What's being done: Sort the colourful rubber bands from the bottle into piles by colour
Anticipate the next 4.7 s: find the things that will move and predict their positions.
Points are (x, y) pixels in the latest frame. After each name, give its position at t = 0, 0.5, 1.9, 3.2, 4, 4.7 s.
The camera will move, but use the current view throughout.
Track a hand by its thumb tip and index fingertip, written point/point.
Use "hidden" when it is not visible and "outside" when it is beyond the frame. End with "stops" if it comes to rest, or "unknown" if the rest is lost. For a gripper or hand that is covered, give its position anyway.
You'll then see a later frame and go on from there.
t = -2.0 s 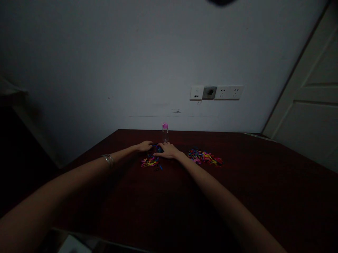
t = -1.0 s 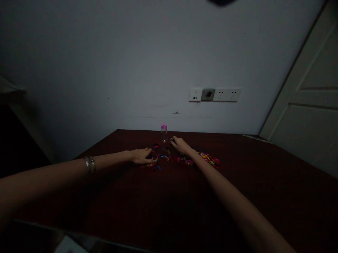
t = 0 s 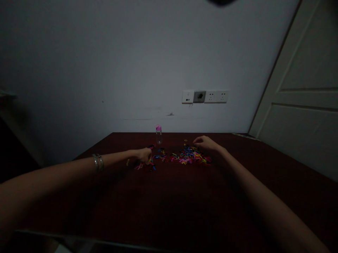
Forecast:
right hand: (196, 144)/(193, 144) (199, 144)/(197, 144) (157, 160)/(157, 154) (196, 142)/(192, 142) (195, 145)/(190, 144) (158, 163)/(154, 152)

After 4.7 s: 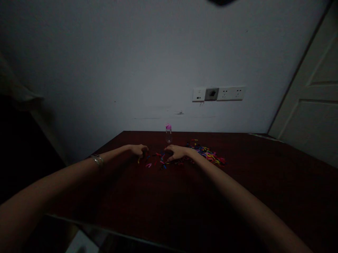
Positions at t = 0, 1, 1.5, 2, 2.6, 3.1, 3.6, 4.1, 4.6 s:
left hand: (140, 156)/(148, 153) (160, 163)/(162, 164) (181, 144)/(182, 143) (174, 163)/(178, 159) (174, 161)/(176, 162) (191, 137)/(192, 138) (159, 138)/(157, 141) (140, 162)/(138, 161) (142, 164)/(141, 160)
right hand: (168, 162)/(164, 151) (169, 167)/(166, 165) (197, 143)/(192, 141) (182, 165)/(177, 160) (186, 161)/(182, 161) (198, 139)/(196, 140) (174, 149)/(170, 146) (165, 149)/(163, 150) (182, 146)/(177, 143)

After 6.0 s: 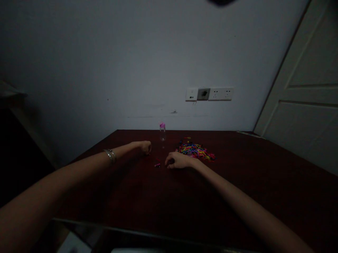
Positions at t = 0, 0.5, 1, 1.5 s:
left hand: (146, 155)/(148, 155) (163, 143)/(164, 143) (162, 155)/(162, 153) (158, 167)/(160, 163)
right hand: (169, 168)/(165, 166) (178, 157)/(174, 159) (181, 156)/(175, 153) (174, 157)/(168, 156)

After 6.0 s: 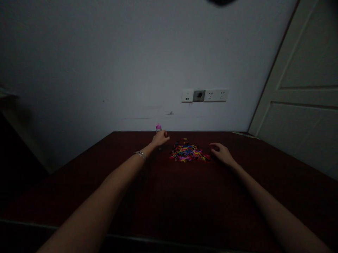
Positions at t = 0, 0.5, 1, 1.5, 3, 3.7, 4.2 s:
small clear bottle with pink cap: (158, 130) (158, 130) (158, 131) (167, 129) (174, 132) stops
right hand: (212, 149)/(210, 145) (213, 151)/(210, 148) (213, 152)/(210, 148) (212, 153)/(209, 148) (211, 153)/(208, 148) (191, 154)/(189, 149) (194, 146)/(192, 142)

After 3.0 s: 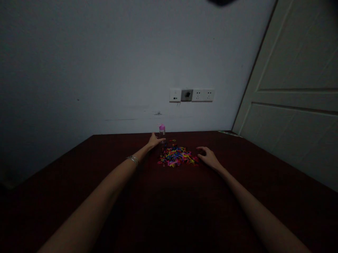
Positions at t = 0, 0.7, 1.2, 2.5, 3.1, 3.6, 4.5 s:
left hand: (165, 139)/(156, 133) (173, 153)/(174, 151) (164, 148)/(167, 146) (152, 148)/(155, 147) (156, 163)/(157, 161) (158, 162)/(157, 162) (164, 173)/(164, 173)
right hand: (199, 154)/(197, 149) (180, 156)/(177, 151) (182, 147)/(180, 144) (198, 152)/(194, 148) (198, 152)/(194, 148) (200, 151)/(195, 147) (199, 164)/(193, 158)

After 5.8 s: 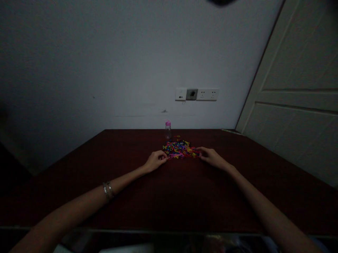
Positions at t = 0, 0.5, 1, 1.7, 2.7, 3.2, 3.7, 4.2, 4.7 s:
left hand: (167, 159)/(167, 160) (173, 166)/(173, 166) (169, 160)/(169, 159) (164, 162)/(165, 163) (167, 168)/(166, 164) (156, 134)/(157, 139) (156, 135)/(159, 139) (158, 136)/(160, 140) (169, 136)/(168, 140)
right hand: (201, 157)/(195, 150) (192, 162)/(187, 154) (194, 161)/(188, 154) (191, 161)/(185, 152) (182, 155)/(177, 149) (188, 156)/(183, 155) (183, 158)/(182, 158) (186, 156)/(184, 156) (180, 165)/(178, 167)

